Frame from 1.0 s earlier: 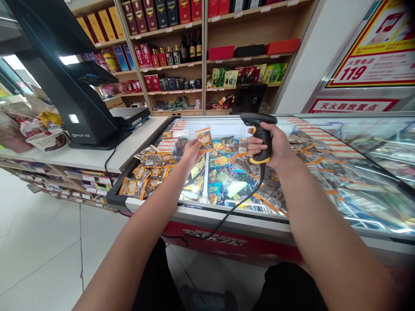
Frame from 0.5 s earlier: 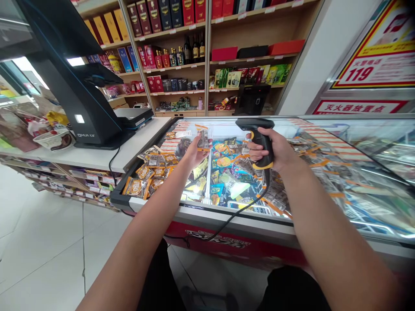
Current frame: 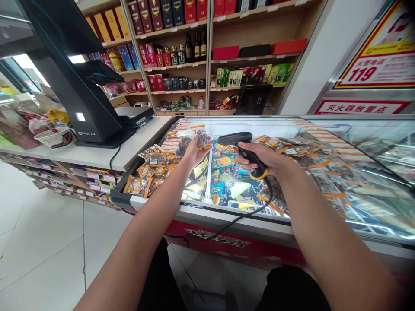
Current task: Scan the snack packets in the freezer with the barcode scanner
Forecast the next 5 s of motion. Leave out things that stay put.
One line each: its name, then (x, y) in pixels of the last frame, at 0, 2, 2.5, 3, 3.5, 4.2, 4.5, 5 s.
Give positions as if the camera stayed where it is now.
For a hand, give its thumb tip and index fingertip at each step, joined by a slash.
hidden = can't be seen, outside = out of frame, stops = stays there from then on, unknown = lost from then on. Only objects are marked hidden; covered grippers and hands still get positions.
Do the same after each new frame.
black and yellow barcode scanner: (244, 149) (268, 135) (255, 143) (244, 149) (241, 153) (274, 130) (272, 131) (269, 133)
orange-edged snack packet: hidden (173, 123) (209, 136) (210, 149) (206, 146) (225, 158) (238, 149) hidden
left hand: (197, 134)/(205, 133) (180, 133)/(176, 134) (203, 133)/(202, 127) (207, 141)/(204, 139) (200, 139)/(197, 138) (225, 159)/(225, 154) (236, 162)/(238, 153) (177, 171)/(179, 159)
right hand: (238, 145)/(240, 153) (265, 122)/(263, 132) (248, 136)/(254, 146) (236, 145)/(243, 154) (233, 150)/(241, 159) (273, 121)/(269, 128) (273, 121)/(268, 128) (268, 122)/(264, 131)

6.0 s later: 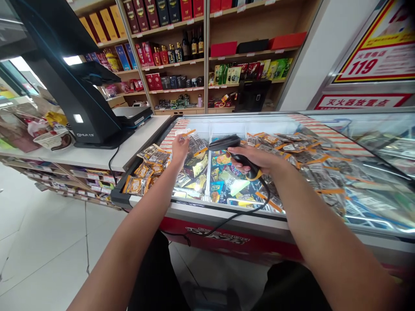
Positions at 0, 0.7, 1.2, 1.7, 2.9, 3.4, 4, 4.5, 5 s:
black and yellow barcode scanner: (235, 151) (251, 139) (259, 134) (258, 135) (238, 148) (239, 147) (236, 146) (252, 136) (250, 137)
orange-edged snack packet: (193, 143) (209, 147) (232, 156) hidden hidden hidden hidden hidden hidden
orange-edged snack packet: hidden hidden hidden hidden (199, 142) (200, 143) (201, 144) (210, 154) (232, 154)
left hand: (190, 137)/(187, 136) (208, 154)/(202, 139) (229, 169)/(228, 158) (191, 154)/(183, 147) (203, 147)/(195, 131) unknown
right hand: (226, 150)/(237, 159) (243, 129)/(245, 140) (253, 123)/(252, 133) (252, 125)/(251, 134) (230, 143)/(238, 152) (230, 141)/(237, 150) (228, 141)/(232, 151) (246, 126)/(244, 135) (243, 127)/(242, 136)

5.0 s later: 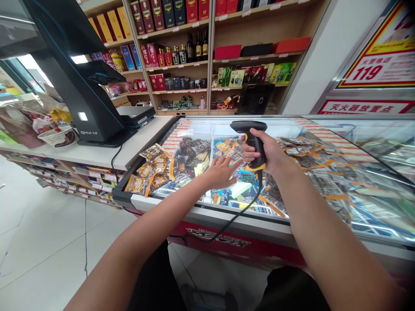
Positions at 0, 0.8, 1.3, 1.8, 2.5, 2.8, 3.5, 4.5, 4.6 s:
black and yellow barcode scanner: (254, 139) (253, 140) (253, 141) (245, 146) (242, 147) (249, 143) (258, 137) (251, 141) (252, 141)
orange-edged snack packet: (152, 152) (157, 151) (158, 139) (205, 136) (205, 143) (208, 143) (235, 151) hidden hidden
left hand: (236, 177)/(242, 160) (159, 156)/(154, 152) (160, 147)/(156, 141) (204, 145)/(204, 135) (207, 147)/(204, 137) (207, 150)/(208, 139) (221, 166)/(227, 155) (172, 167)/(173, 157) (172, 160)/(175, 150)
right hand: (247, 129)/(245, 138) (246, 131)/(245, 140) (246, 131)/(245, 140) (236, 139)/(243, 149) (234, 141)/(238, 151) (243, 134)/(241, 144) (252, 128)/(248, 137) (246, 133)/(244, 141) (247, 132)/(245, 141)

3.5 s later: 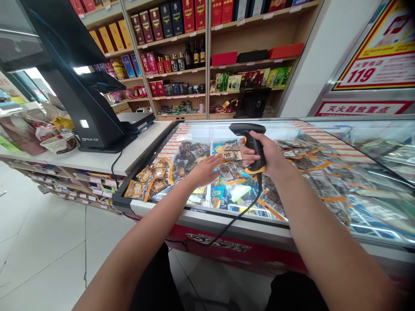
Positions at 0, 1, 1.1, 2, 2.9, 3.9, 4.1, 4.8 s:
black and yellow barcode scanner: (253, 141) (247, 145) (248, 145) (235, 156) (246, 147) (244, 148) (244, 148) (237, 154)
orange-edged snack packet: hidden (169, 164) (173, 161) (196, 145) (224, 158) (220, 160) (220, 160) hidden
orange-edged snack packet: hidden hidden hidden hidden (159, 163) (160, 163) (162, 161) (198, 145)
left hand: (219, 170)/(225, 159) (171, 172)/(172, 162) (170, 165)/(173, 155) (195, 142)/(195, 135) (210, 163)/(210, 161) (161, 170)/(167, 161) (165, 157)/(166, 158) (192, 141)/(197, 144)
right hand: (247, 132)/(244, 142) (242, 137)/(240, 145) (242, 137)/(241, 145) (228, 151)/(231, 160) (238, 139)/(239, 148) (237, 140)/(238, 149) (237, 140)/(239, 149) (227, 148)/(232, 158)

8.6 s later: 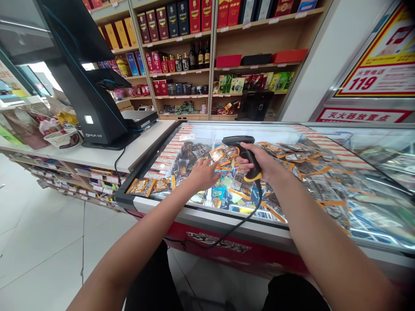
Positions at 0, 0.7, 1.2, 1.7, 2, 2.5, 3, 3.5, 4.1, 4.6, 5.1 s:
black and yellow barcode scanner: (246, 152) (245, 151) (237, 158) (235, 158) (240, 155) (244, 152) (243, 152) (242, 153) (238, 157) (240, 155) (241, 154)
orange-edged snack packet: (162, 185) (186, 166) (194, 148) (194, 149) (193, 150) (207, 155) (202, 156) hidden hidden hidden hidden
orange-edged snack packet: hidden hidden (140, 187) (140, 187) (140, 187) (140, 187) (144, 187) (167, 170) (196, 146) (200, 150) (198, 149)
left hand: (221, 173)/(219, 162) (190, 170)/(190, 167) (191, 144)/(199, 140) (192, 147)/(198, 144) (193, 146)/(195, 144) (208, 161)/(203, 154) (141, 192)/(151, 183) (174, 165)/(176, 166) (191, 140)/(201, 144) (195, 146)/(206, 150) (196, 144)/(201, 146)
right hand: (237, 143)/(241, 152) (238, 144)/(241, 152) (228, 153)/(234, 162) (227, 155)/(231, 164) (232, 150)/(237, 159) (236, 145)/(246, 156) (236, 146)/(239, 154) (234, 146)/(241, 156) (230, 151)/(234, 161) (234, 148)/(234, 159) (235, 147)/(235, 157)

